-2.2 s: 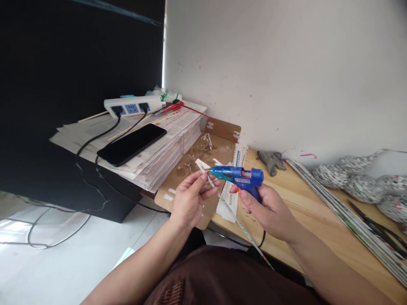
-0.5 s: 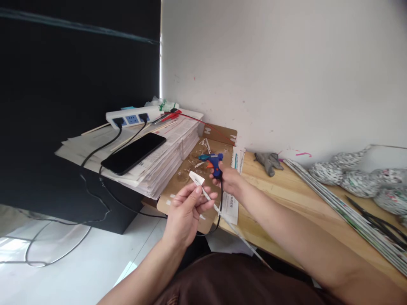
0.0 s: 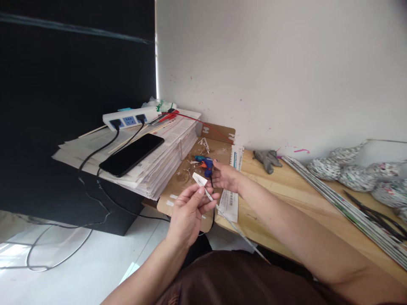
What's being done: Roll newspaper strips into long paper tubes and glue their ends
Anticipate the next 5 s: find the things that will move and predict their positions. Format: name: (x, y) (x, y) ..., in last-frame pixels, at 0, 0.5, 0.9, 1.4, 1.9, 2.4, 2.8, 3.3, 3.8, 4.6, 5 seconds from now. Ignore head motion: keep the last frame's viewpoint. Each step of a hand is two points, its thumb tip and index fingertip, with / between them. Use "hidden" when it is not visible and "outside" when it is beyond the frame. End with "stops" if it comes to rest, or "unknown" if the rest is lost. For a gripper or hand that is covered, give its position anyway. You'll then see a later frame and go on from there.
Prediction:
rolled newspaper tube: (230, 223) (253, 224) (264, 224) (269, 229) (272, 227) (273, 231) (282, 236) (289, 240) (292, 238) (382, 233) (374, 230)
left hand: (205, 189)/(205, 188) (222, 186)/(217, 183) (230, 187)/(224, 184) (233, 188)/(227, 188) (236, 190)/(232, 186) (238, 191)/(232, 192) (244, 193)/(242, 191) (249, 194)/(246, 192) (244, 193)/(241, 191) (246, 193)/(246, 190) (231, 194)/(226, 202)
right hand: (213, 160)/(206, 169) (229, 206)/(232, 207) (242, 205)/(241, 212) (248, 209)/(244, 217) (254, 209)/(248, 221) (256, 218)/(254, 227) (263, 214)/(260, 231) (273, 222)/(264, 235) (281, 232)/(277, 239) (349, 207)/(338, 209) (342, 189)/(334, 189)

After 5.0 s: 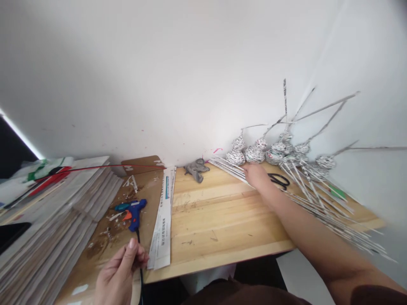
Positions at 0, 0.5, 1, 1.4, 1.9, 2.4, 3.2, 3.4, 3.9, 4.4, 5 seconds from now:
rolled newspaper tube: (270, 190) (259, 186) hidden hidden hidden hidden hidden hidden hidden hidden hidden
newspaper strip with printed headline: (163, 216) (163, 216) (162, 213) (161, 213) (162, 212) (164, 211) (163, 207) (173, 215) (186, 228) (192, 234) (193, 244)
left hand: (139, 243)/(142, 252) (162, 256)/(158, 243) (152, 270)/(142, 240) (155, 273)/(157, 251) (149, 268)/(155, 256) (147, 263)/(154, 256) (148, 244)/(150, 244) (160, 266)/(167, 263) (167, 293)/(174, 298) (166, 218)/(162, 208) (194, 291)/(200, 298)
right hand: (244, 170)/(243, 171) (235, 169)/(233, 167) (161, 257)/(155, 240) (162, 247)/(158, 242) (166, 242)/(160, 241) (160, 255)/(157, 250) (159, 237)/(171, 243) (167, 210)/(161, 227) (184, 185)/(181, 190) (178, 193)/(178, 191) (188, 176)/(184, 189)

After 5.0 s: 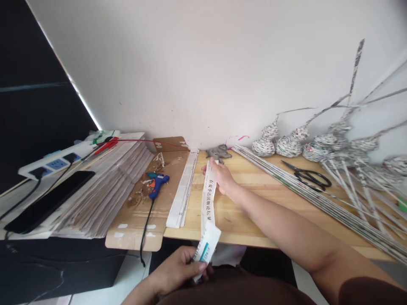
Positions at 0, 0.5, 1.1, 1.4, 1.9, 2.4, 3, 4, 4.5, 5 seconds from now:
newspaper strip with printed headline: (208, 219) (209, 229) (207, 219) (207, 215) (207, 212) (206, 213) (205, 207) stops
left hand: (204, 254)/(209, 262) (204, 265)/(205, 271) (185, 204)/(184, 201) (174, 191)/(174, 196) (149, 207)/(152, 204) (158, 217)/(152, 203) (193, 167)/(193, 173) (197, 160)/(198, 164) (193, 157)/(195, 160) (192, 156)/(194, 157)
right hand: (210, 156)/(205, 169) (198, 172)/(194, 180) (195, 179)/(193, 185) (195, 179)/(192, 186) (195, 179)/(193, 186) (194, 180)/(193, 188) (196, 174)/(194, 184) (198, 172)/(196, 182) stops

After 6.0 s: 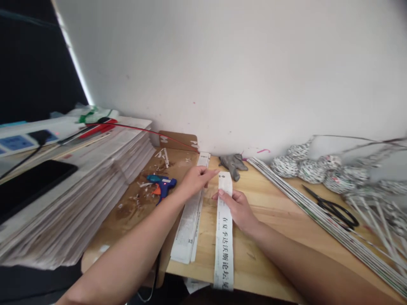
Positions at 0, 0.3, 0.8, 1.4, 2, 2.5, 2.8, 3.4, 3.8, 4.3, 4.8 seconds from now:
left hand: (219, 171)/(209, 181) (222, 175)/(221, 183) (218, 171)/(223, 173) (223, 178)/(228, 178) (228, 184)/(233, 186) (225, 183)/(230, 185) (225, 183)/(230, 186) (226, 184)/(230, 186) (230, 185)/(232, 188) (232, 186)/(233, 188) (233, 189)/(235, 192)
right hand: (219, 190)/(214, 198) (215, 199)/(208, 209) (231, 165)/(232, 163) (231, 164)/(231, 160) (235, 171)/(226, 177) (233, 179)/(226, 176) (237, 177)/(231, 176) (232, 180)/(227, 184) (232, 183)/(222, 183) (231, 182)/(225, 184) (232, 179)/(229, 185)

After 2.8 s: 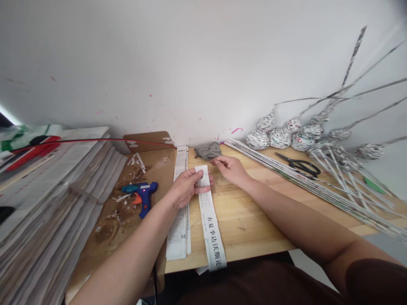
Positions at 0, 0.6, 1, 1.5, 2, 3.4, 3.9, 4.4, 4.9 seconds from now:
newspaper strip with printed headline: (211, 225) (211, 226) (211, 226) (209, 223) (209, 225) (206, 241) (203, 261) (209, 246) (206, 244)
left hand: (205, 172)/(210, 173) (205, 172)/(210, 173) (208, 172)/(213, 174) (210, 173)/(213, 174) (212, 175)/(215, 177) (213, 174)/(215, 184) (206, 192)/(208, 199) (205, 195)/(209, 194) (207, 194)/(208, 194)
right hand: (215, 162)/(210, 163) (210, 167)/(207, 172) (209, 170)/(202, 173) (209, 169)/(205, 172) (208, 166)/(209, 173) (208, 175)/(205, 181) (203, 195)/(197, 199) (205, 191)/(200, 196) (202, 189)/(202, 194)

